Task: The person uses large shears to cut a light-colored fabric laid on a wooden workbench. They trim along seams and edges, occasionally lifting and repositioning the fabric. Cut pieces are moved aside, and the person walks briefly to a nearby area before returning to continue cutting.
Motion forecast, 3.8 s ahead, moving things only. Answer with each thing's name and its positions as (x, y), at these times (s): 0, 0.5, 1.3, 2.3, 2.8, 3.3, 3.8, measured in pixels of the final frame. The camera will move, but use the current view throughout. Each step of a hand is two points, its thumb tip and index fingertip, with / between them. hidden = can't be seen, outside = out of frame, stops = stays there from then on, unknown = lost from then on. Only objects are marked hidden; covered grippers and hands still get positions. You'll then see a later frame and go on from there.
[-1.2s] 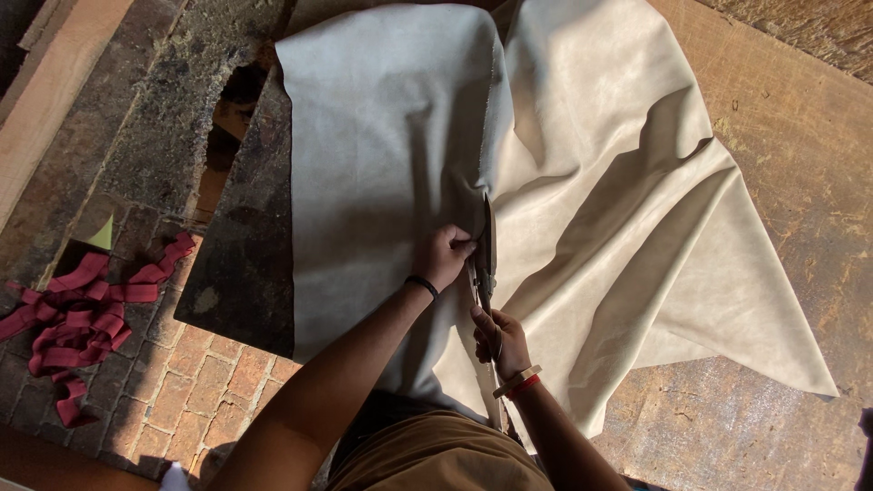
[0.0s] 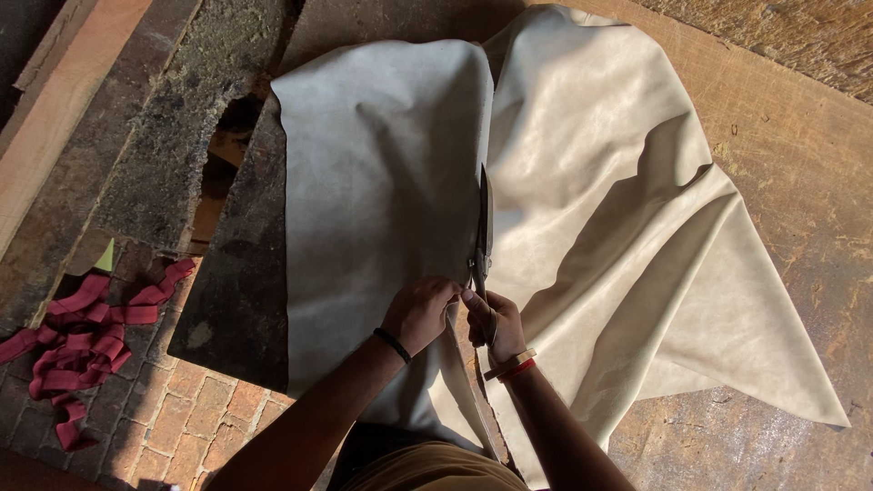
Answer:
large metal shears: (482, 252) (479, 239) (476, 197) (473, 159) (471, 156) (473, 157) (494, 286)
left hand: (448, 296)/(455, 292) (446, 304)/(451, 299) (441, 309)/(445, 307) (416, 337)/(418, 339) (415, 352)/(419, 354) (415, 359)/(418, 363) (429, 342)/(426, 337)
right hand: (468, 290)/(466, 310) (470, 269)/(465, 295) (467, 227)/(460, 251) (463, 190)/(459, 219) (462, 189)/(457, 217) (465, 184)/(460, 214) (475, 322)/(494, 326)

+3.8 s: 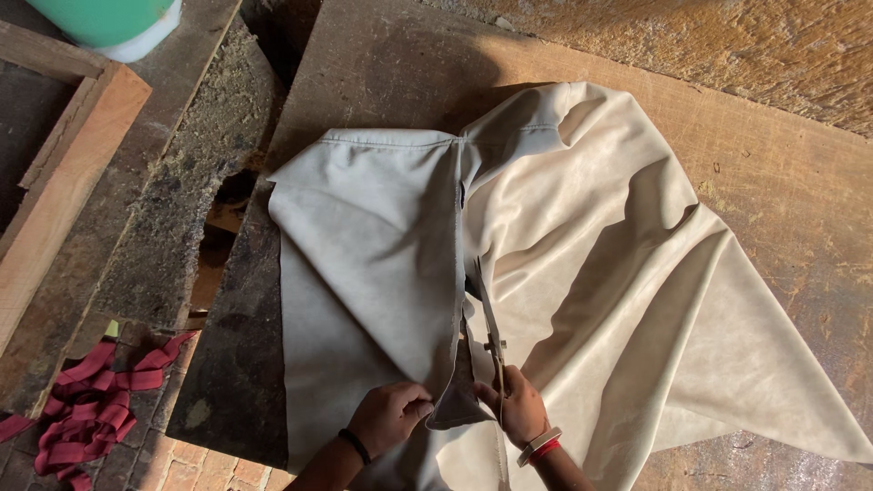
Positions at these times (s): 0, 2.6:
large metal shears: (491, 341) outside
cream-colored fabric sheet: (525, 286) (457, 267)
left hand: (428, 406)/(425, 401) outside
right hand: (474, 381)/(494, 383) outside

